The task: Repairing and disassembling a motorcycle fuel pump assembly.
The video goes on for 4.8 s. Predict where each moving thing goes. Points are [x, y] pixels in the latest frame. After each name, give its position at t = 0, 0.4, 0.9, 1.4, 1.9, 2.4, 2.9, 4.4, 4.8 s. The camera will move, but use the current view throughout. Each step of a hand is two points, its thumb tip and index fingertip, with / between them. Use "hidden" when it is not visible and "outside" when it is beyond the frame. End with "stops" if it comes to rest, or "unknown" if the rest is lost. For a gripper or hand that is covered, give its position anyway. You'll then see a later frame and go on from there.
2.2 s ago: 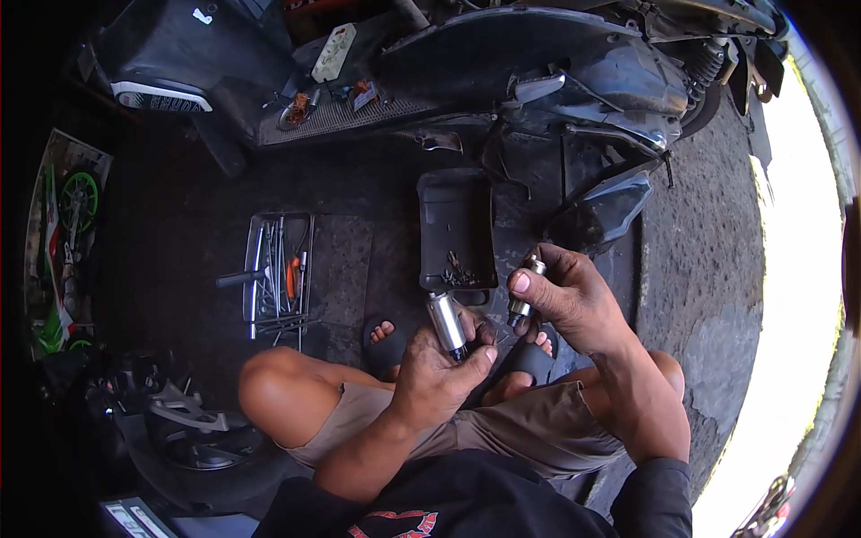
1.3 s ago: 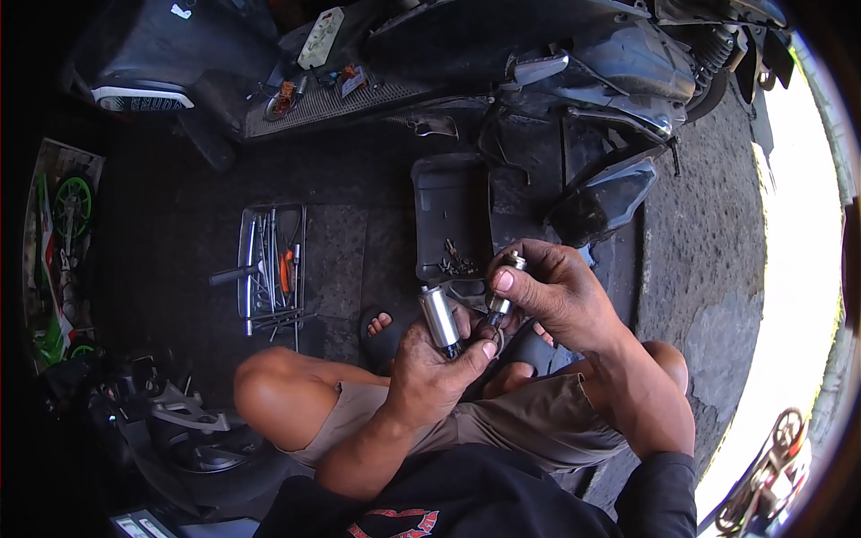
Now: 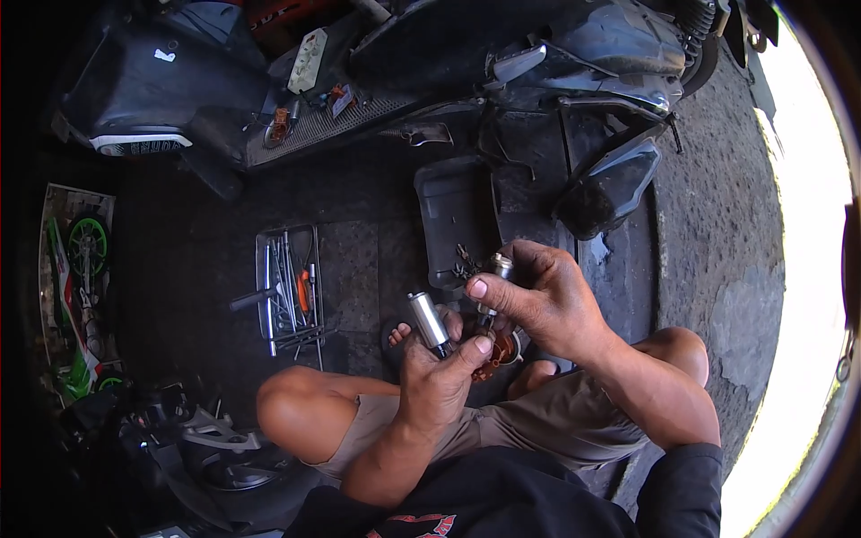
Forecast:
shiny silver fuel pump motor: [428, 323] [426, 321] [405, 306] [403, 314] [400, 316] [410, 318] [427, 313] [465, 321] [462, 321]
tarnished metal fuel pump motor with cream end: [494, 285] [488, 282] [508, 281] [480, 314] [484, 315] [518, 282] [519, 270] [500, 285] [499, 286]
orange-brown fuel pump housing with wires: [496, 351] [495, 347] [470, 337] [468, 318] [465, 299] [463, 278] [476, 308] hidden hidden
left hand: [484, 341]/[460, 328] [479, 337]/[455, 324] [406, 307]/[435, 310] [392, 313]/[431, 312] [386, 317]/[425, 313] [459, 317]/[441, 313] [468, 312]/[447, 320] [488, 322]/[475, 314] [486, 320]/[470, 314]
right hand: [470, 289]/[491, 293] [463, 289]/[487, 293] [480, 281]/[485, 285] [442, 338]/[460, 312] [452, 334]/[467, 319] [469, 302]/[498, 284] [510, 249]/[506, 246] [519, 240]/[501, 252] [519, 242]/[501, 257]

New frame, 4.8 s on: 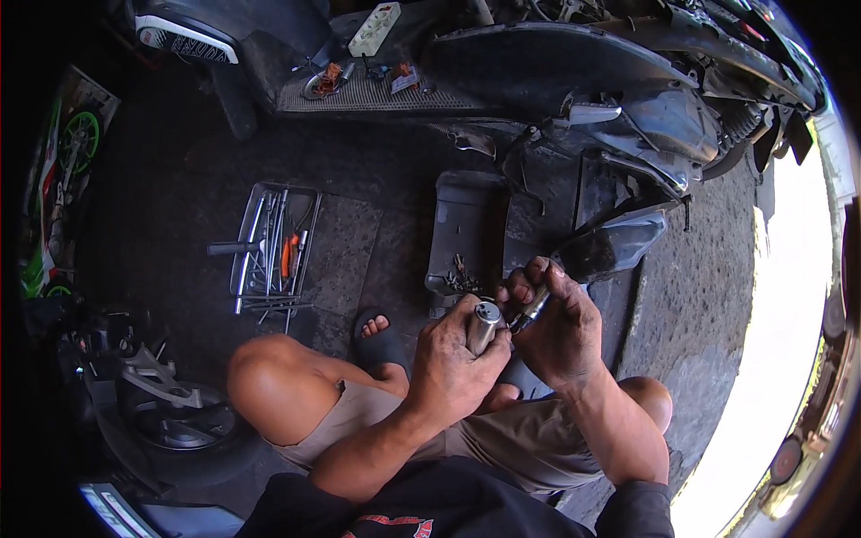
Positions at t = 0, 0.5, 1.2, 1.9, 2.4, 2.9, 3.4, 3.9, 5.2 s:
shiny silver fuel pump motor: [482, 328] [479, 325] [481, 325] [435, 291] [444, 307] [444, 309] [389, 256] [355, 82] [357, 73]
tarnished metal fuel pump motor with cream end: [533, 304] [533, 305] [533, 307] [542, 296] [496, 326] [497, 323] [500, 321] [542, 305] [592, 261]
orange-brown fuel pump housing with wires: hidden hidden hidden [486, 312] [478, 325] [471, 338] [464, 349] [494, 328] [545, 306]
left hand: [505, 332]/[491, 323] [505, 335]/[490, 322] [504, 335]/[494, 326] [447, 288]/[469, 299] [434, 299]/[467, 297] [429, 307]/[464, 302] [390, 235]/[415, 252] [368, 95]/[348, 107] [536, 279]/[532, 244]
right hand: [562, 269]/[541, 278] [562, 271]/[538, 274] [561, 274]/[536, 274] [511, 297]/[510, 288] [471, 332]/[475, 317] [468, 329]/[462, 322] [471, 321]/[469, 324] [508, 303]/[505, 306] [567, 250]/[558, 254]

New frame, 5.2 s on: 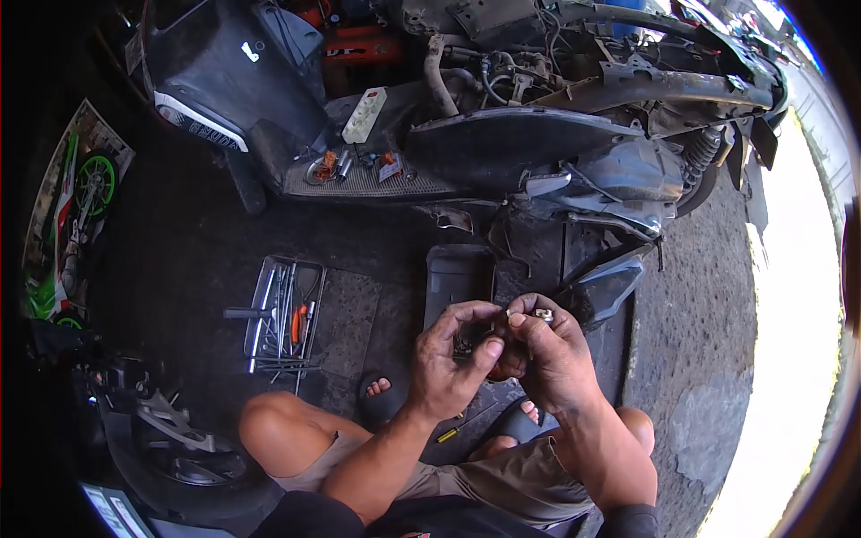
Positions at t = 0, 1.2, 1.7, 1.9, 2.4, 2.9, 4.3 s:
tarnished metal fuel pump motor with cream end: [541, 319] [529, 339] [529, 341] [529, 341] [529, 342] [528, 342] [539, 340]
orange-brown fuel pump housing with wires: [503, 359] [495, 375] [489, 374] [486, 374] [480, 374] [478, 374] hidden
left hand: [494, 338]/[492, 310] [498, 364]/[496, 355] [498, 365]/[497, 358] [495, 365]/[496, 358] [499, 368]/[496, 359] [499, 366]/[495, 357] [534, 371]/[525, 352]
right hand: [517, 312]/[511, 316] [565, 290]/[529, 307] [564, 294]/[527, 307] [565, 295]/[529, 307] [563, 296]/[527, 307] [561, 297]/[524, 309] [571, 283]/[538, 308]

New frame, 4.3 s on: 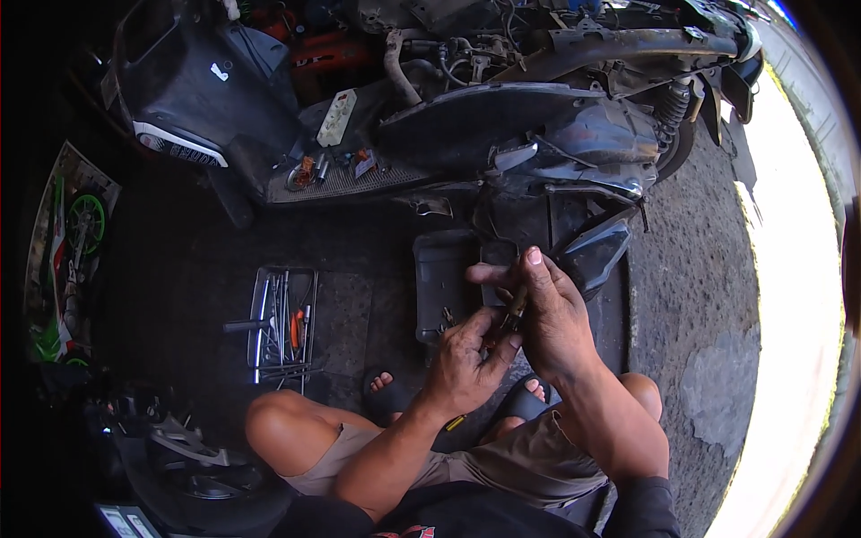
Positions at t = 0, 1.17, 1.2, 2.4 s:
tarnished metal fuel pump motor with cream end: [517, 305] [390, 275] [384, 274] [364, 327]
left hand: [520, 340]/[509, 322] [377, 290]/[426, 304] [373, 289]/[423, 301] [339, 297]/[370, 300]
right hand: [541, 244]/[512, 274] [475, 380]/[461, 325] [472, 383]/[461, 325] [464, 363]/[458, 330]

